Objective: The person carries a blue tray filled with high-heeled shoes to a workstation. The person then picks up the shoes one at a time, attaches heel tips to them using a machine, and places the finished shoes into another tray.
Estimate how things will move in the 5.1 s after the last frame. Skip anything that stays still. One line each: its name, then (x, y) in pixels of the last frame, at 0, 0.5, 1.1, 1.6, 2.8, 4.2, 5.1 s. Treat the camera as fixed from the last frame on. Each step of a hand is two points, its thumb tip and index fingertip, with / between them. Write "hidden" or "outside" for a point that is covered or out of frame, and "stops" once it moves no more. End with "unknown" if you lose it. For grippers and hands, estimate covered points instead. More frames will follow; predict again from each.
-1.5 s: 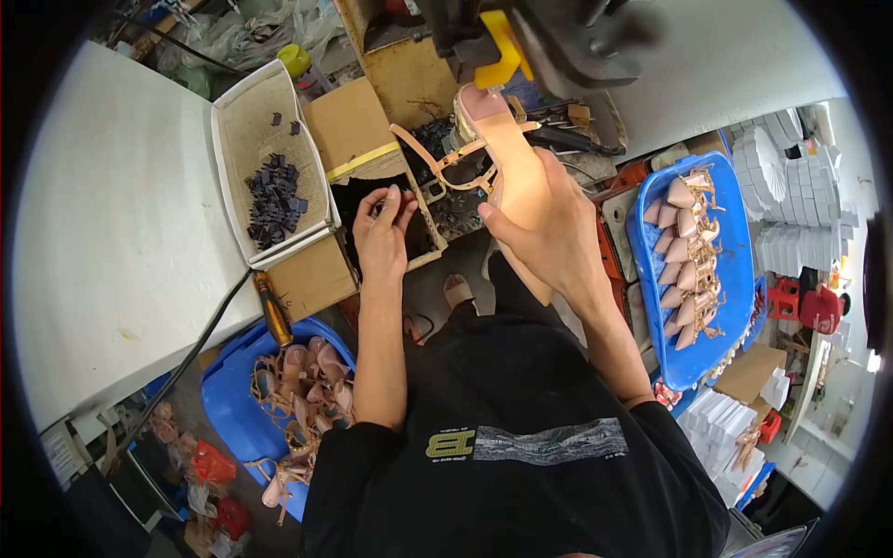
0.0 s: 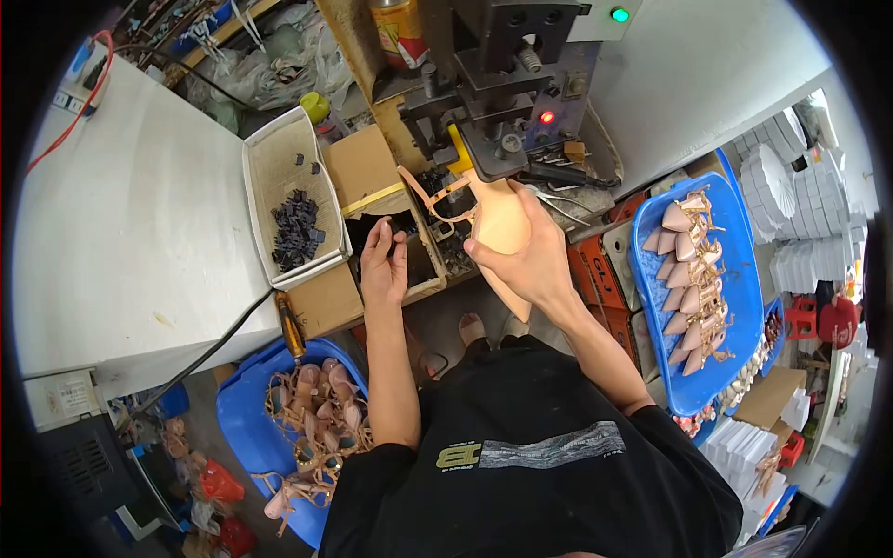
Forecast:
pink strappy high-heeled shoe: (500, 227) (496, 230) (641, 272) (702, 344) hidden (707, 368) (707, 368)
pink strappy high-heeled shoe: hidden hidden hidden hidden (298, 450) (498, 205) (499, 211)
left hand: (380, 228)/(386, 218) (393, 228)/(395, 219) (401, 149)/(394, 144) (468, 145)/(469, 130) (304, 463)/(299, 467) (394, 220)/(403, 218) (386, 221)/(395, 220)
right hand: (475, 245)/(513, 182) (477, 251)/(522, 181) (662, 325)/(682, 286) (705, 348)/(715, 341) (512, 398)/(485, 337) (496, 242)/(520, 188) (491, 243)/(514, 186)

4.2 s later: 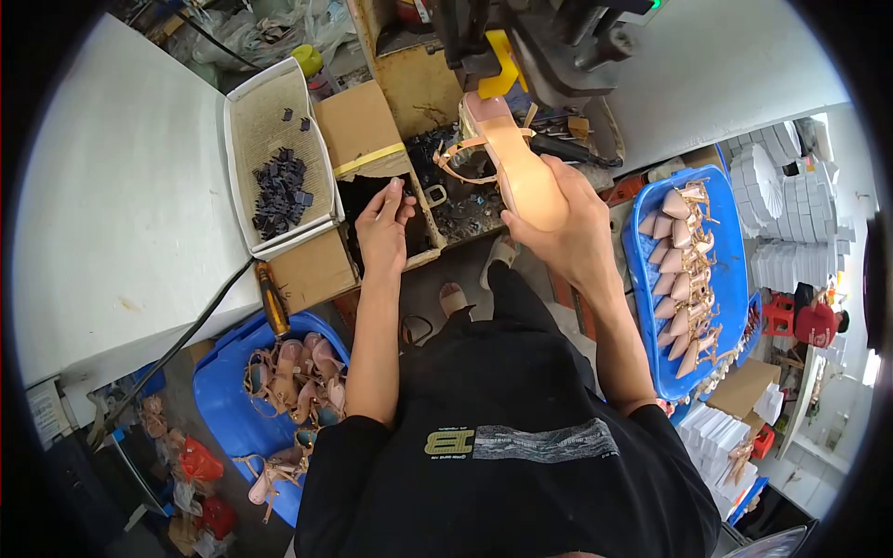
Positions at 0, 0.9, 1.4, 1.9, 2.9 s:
pink strappy high-heeled shoe: (522, 174) (523, 182) (525, 183) (532, 185) (704, 333)
left hand: (394, 184)/(403, 182) (385, 185)/(394, 183) (386, 187)/(390, 181) (395, 188)/(398, 181) (498, 107)/(490, 91)
right hand: (517, 215)/(548, 159) (511, 215)/(541, 156) (512, 213)/(542, 153) (518, 225)/(550, 152) (704, 316)/(709, 317)

